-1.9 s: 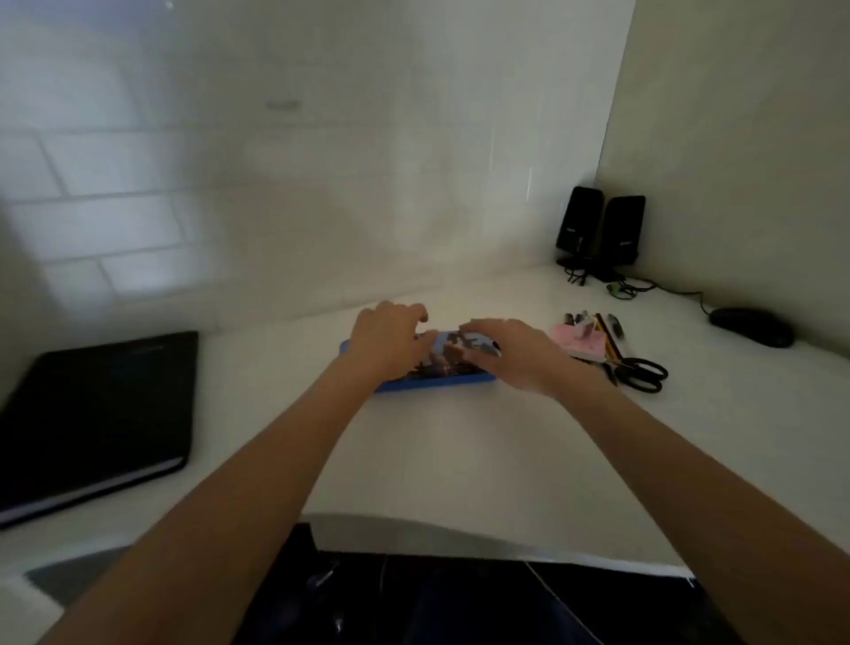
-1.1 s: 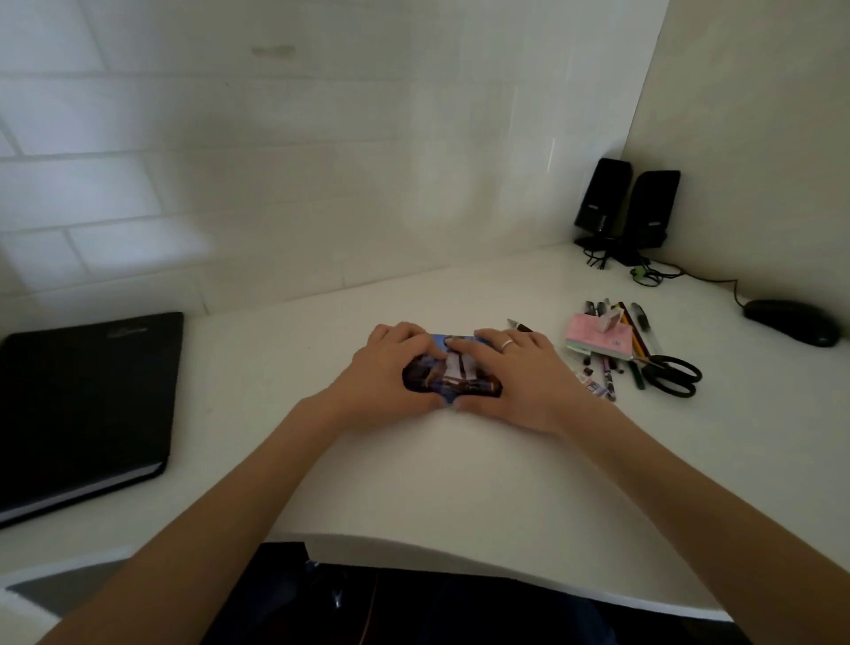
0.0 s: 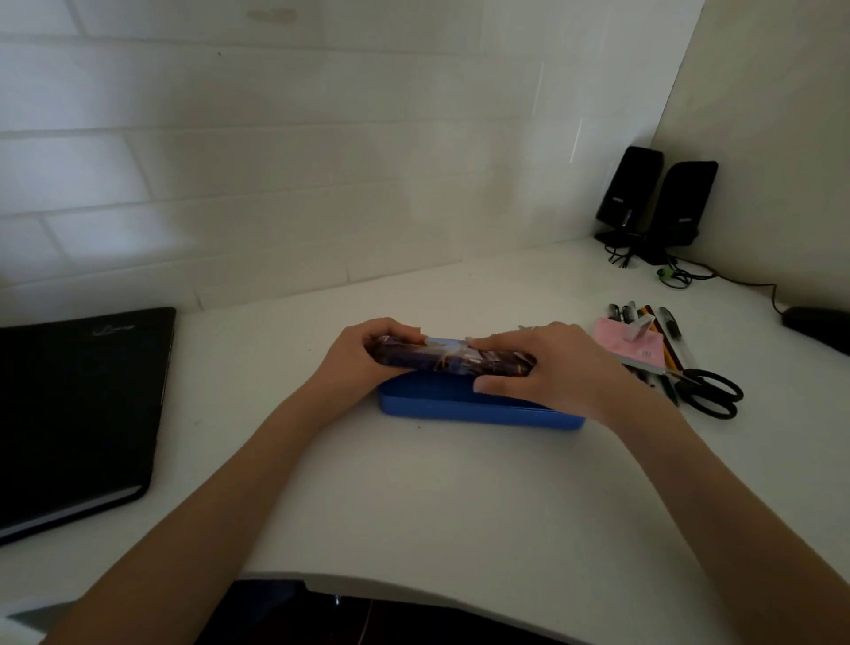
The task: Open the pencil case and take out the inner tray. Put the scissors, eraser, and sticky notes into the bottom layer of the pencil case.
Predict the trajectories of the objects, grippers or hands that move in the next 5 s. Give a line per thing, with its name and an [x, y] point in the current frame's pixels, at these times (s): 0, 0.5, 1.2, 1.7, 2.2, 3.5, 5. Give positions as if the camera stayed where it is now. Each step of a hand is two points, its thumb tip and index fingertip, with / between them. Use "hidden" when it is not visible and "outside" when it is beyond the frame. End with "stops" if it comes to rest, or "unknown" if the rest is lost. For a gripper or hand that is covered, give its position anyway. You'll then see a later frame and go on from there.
blue hinged pencil case: [471, 386] [449, 362] [444, 358] [425, 365] [444, 403] [445, 403] [486, 396]
blue inner tray: [458, 392] [446, 388] [449, 383] [430, 343] [459, 268] [429, 307] [429, 307]
left hand: [422, 370]/[424, 343] [368, 306]/[367, 324] [353, 318]/[351, 299] [338, 314]/[352, 303] [360, 316]/[357, 344] [355, 318]/[363, 326] [399, 325]/[411, 316]
right hand: [471, 382]/[468, 337] [451, 404]/[451, 389] [445, 408]/[439, 408] [460, 369]/[462, 366] [446, 288]/[448, 290] [602, 333]/[583, 327] [684, 344]/[658, 346]

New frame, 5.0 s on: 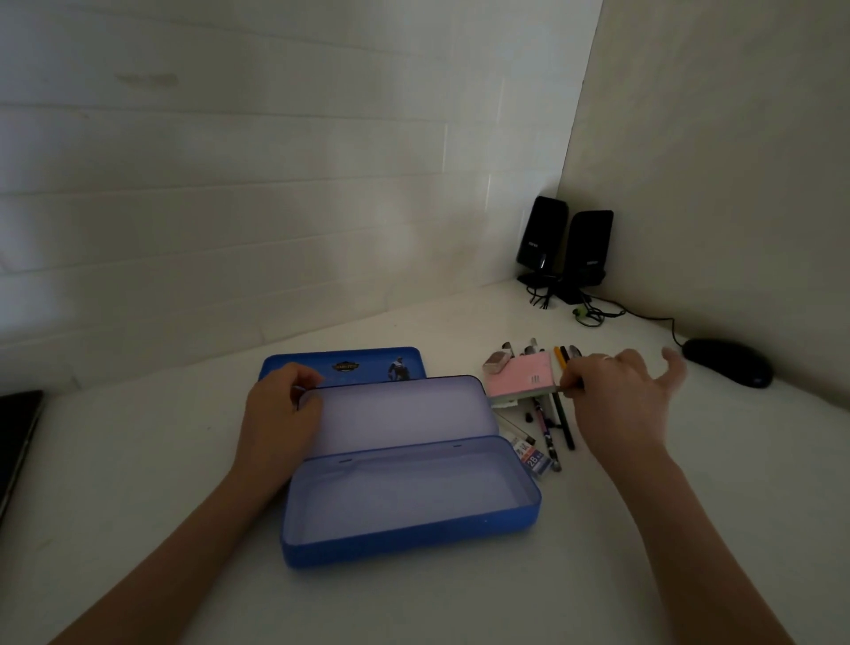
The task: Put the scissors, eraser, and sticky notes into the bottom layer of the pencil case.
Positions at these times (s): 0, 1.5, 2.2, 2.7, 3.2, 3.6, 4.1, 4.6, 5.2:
black-handled scissors: hidden [433, 491] [425, 499] [414, 501] [414, 502] [414, 498] [412, 497] stops
white 2B eraser: [530, 456] [530, 456] [530, 456] [530, 456] [522, 442] [532, 413] [503, 484] [495, 498] [495, 498]
left hand: [309, 391]/[323, 380] [394, 456]/[396, 445] [399, 508]/[398, 499] [370, 506]/[371, 497] [399, 497]/[389, 473] [395, 504]/[408, 476] [387, 505]/[399, 492] [397, 474]/[403, 473] [377, 467]/[401, 468]
right hand: [593, 389]/[570, 393] [421, 476]/[413, 473] [448, 453]/[431, 448] [505, 419]/[504, 413] [514, 459]/[516, 431] [523, 423]/[537, 405] [474, 443]/[495, 444] [467, 453]/[503, 461] [480, 420]/[486, 432]

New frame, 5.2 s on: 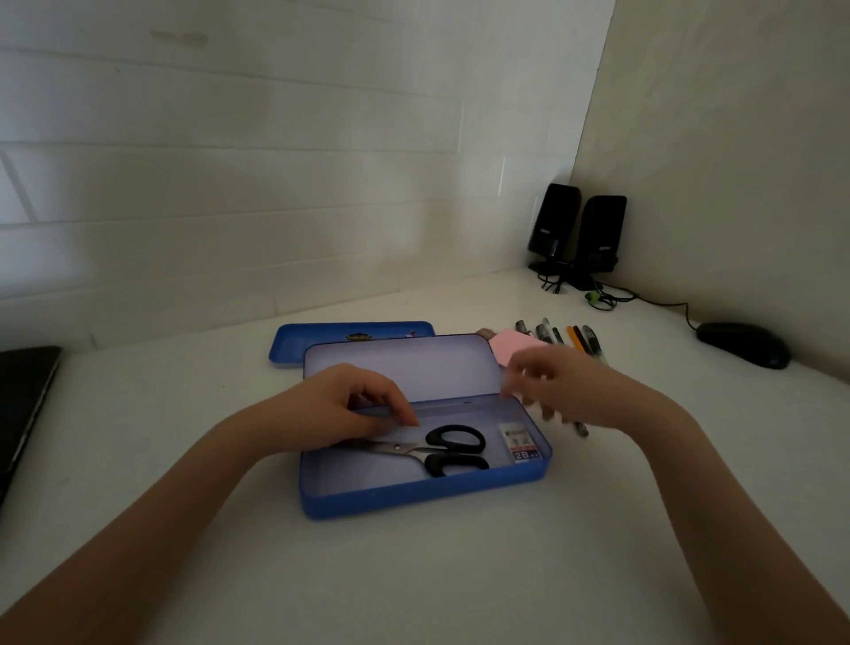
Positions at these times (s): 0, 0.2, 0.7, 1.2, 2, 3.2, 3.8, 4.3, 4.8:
small eraser in brown sleeve: [485, 334] [485, 334] [486, 334] [475, 321] [421, 388] [486, 421] stops
left hand: [393, 423]/[418, 422] [379, 419]/[407, 415] [374, 422]/[404, 409] [389, 403]/[413, 373] [421, 395]/[420, 361] [426, 428]/[433, 417] [423, 428]/[430, 417] [354, 344]/[364, 331] [321, 337]/[315, 327]
right hand: [497, 380]/[502, 393] [510, 318]/[500, 312] [472, 339]/[473, 333] [465, 332]/[460, 301] [418, 404]/[412, 358] [479, 425]/[456, 401] [482, 469]/[477, 399] [584, 319]/[571, 310] [500, 362]/[523, 322]

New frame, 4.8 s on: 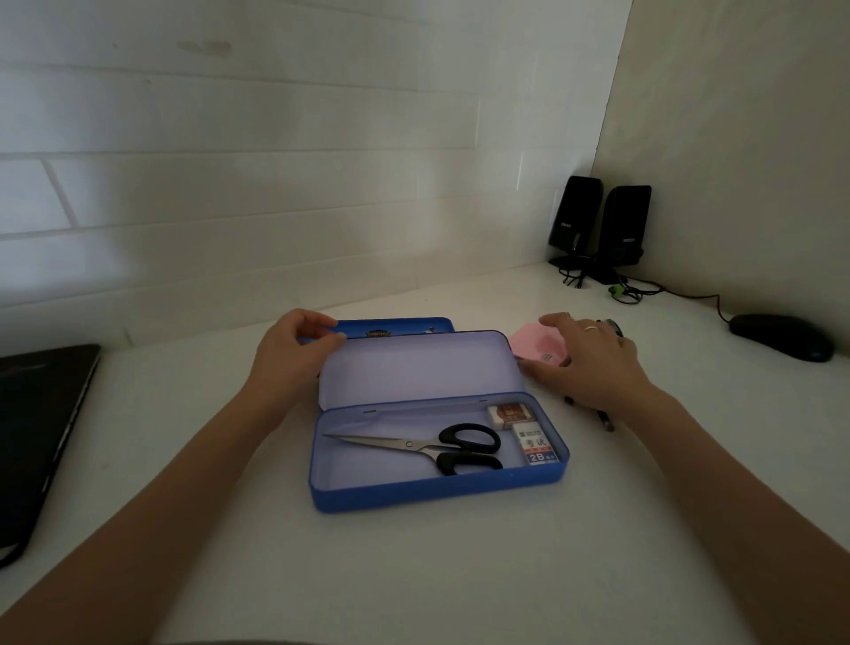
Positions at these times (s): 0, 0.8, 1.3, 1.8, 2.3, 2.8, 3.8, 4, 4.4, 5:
blue hinged pencil case: [432, 412] [428, 402] [430, 403] [429, 403] [427, 412] [427, 410] [482, 399] [482, 397] [428, 372] [409, 347]
blue inner tray: [379, 328] [379, 328] [379, 328] [379, 328] [379, 328] [379, 328] [354, 347] [342, 290] [361, 250] [421, 322]
pink sticky note pad: [538, 344] [377, 437] [369, 447] [364, 459] [353, 360] stops
left hand: [341, 332]/[335, 323] [354, 346]/[353, 332] [358, 349]/[356, 333] [361, 350]/[357, 334] [359, 350]/[356, 335] [356, 343]/[358, 331] [337, 363]/[332, 366] [306, 322]/[306, 328] [335, 299]/[335, 302] [388, 340]/[385, 347]
right hand: [520, 356]/[543, 316] [381, 476]/[372, 396] [374, 469]/[349, 399] [359, 492]/[330, 420] [433, 442]/[409, 423] [469, 354]/[450, 318] [548, 334]/[545, 333] [550, 334]/[546, 331] [509, 317]/[508, 316] [511, 297]/[504, 293]

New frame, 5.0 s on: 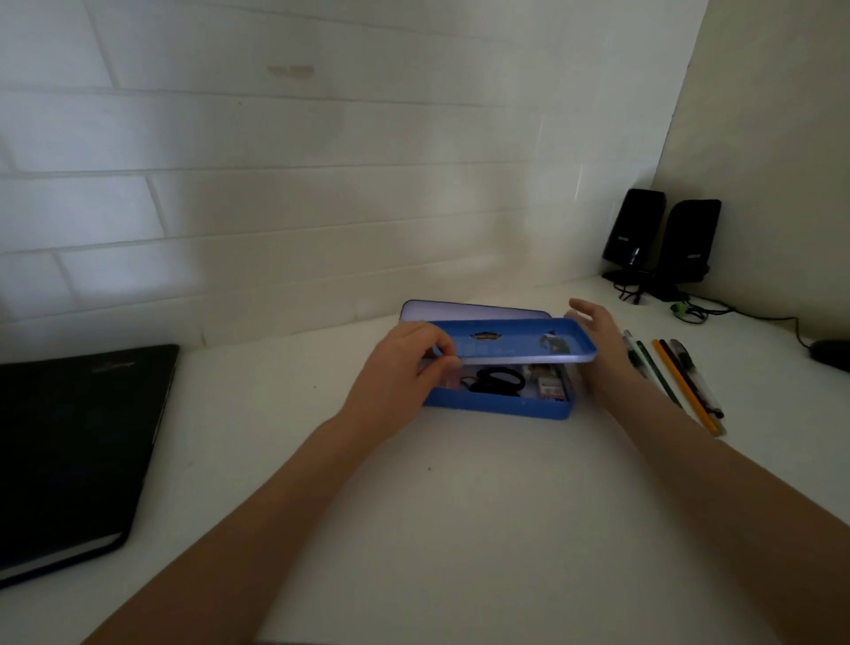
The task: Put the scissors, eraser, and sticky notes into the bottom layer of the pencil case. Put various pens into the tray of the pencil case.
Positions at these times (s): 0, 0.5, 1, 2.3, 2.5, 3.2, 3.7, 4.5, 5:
blue inner tray: [498, 340] [564, 442] [548, 479] [562, 464] stops
clear pen with black grip: hidden hidden hidden [546, 357] [522, 427] stops
clear pen with black grip: [648, 378] [648, 378] [648, 378] [648, 378] [648, 378] [648, 378] [611, 377] [575, 374] [546, 443]
left hand: [453, 354]/[450, 361] [506, 447]/[505, 446] [496, 434]/[497, 423] [476, 376]/[471, 367] [484, 382]/[479, 374] [487, 420]/[495, 414] [493, 423]/[501, 414] [488, 392]/[487, 356] [491, 430]/[495, 423]
right hand: [572, 314]/[563, 308] [587, 395]/[578, 401] [579, 404]/[579, 404] [594, 364]/[580, 359] [572, 426]/[553, 413] [605, 373]/[606, 358] [618, 375]/[610, 352] [609, 375]/[597, 366] [572, 435]/[561, 435]

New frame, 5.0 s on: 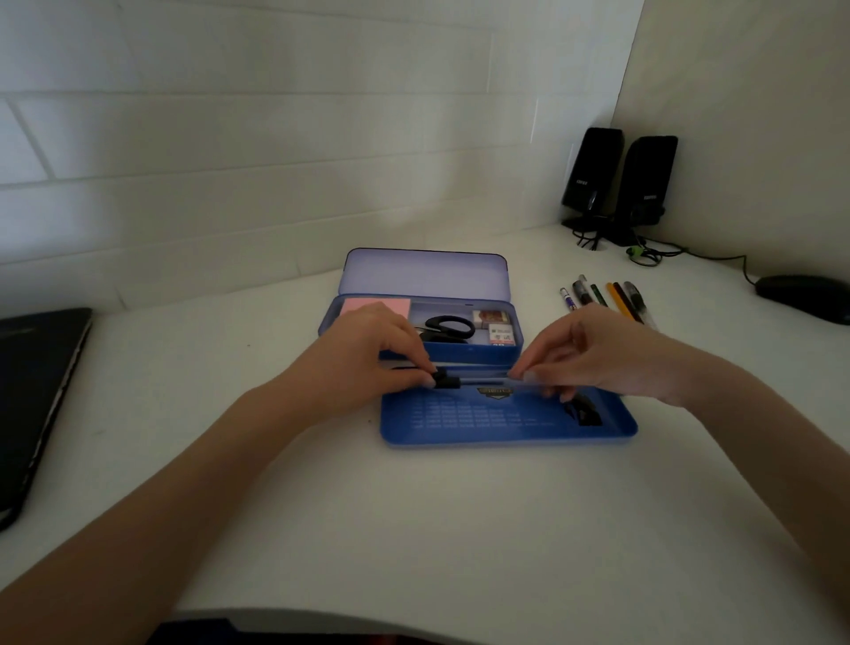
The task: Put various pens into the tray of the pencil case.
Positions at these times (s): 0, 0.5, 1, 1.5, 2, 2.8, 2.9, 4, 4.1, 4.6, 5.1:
clear pen with black grip: [583, 295] [583, 295] [595, 312] [588, 313] [470, 318] [477, 392] stops
clear pen with black grip: [640, 306] [640, 306] [640, 306] [640, 306] [640, 306] [640, 306] [640, 306] [640, 306] [640, 306] [659, 319] [656, 294]
left hand: [436, 378]/[440, 370] [439, 377]/[445, 362] [439, 360]/[439, 361] [436, 351]/[436, 354] [406, 301]/[413, 297] [416, 335]/[422, 343] [416, 336]/[422, 344] [419, 344]/[423, 353] stops
right hand: [518, 378]/[508, 379] [561, 311]/[562, 310] [595, 319]/[610, 317] [594, 320]/[612, 332] [511, 340]/[519, 352] [521, 388]/[532, 382] [516, 386]/[530, 382] [615, 310]/[632, 314] [630, 308]/[639, 309] [657, 332]/[664, 337] [642, 315]/[648, 311]

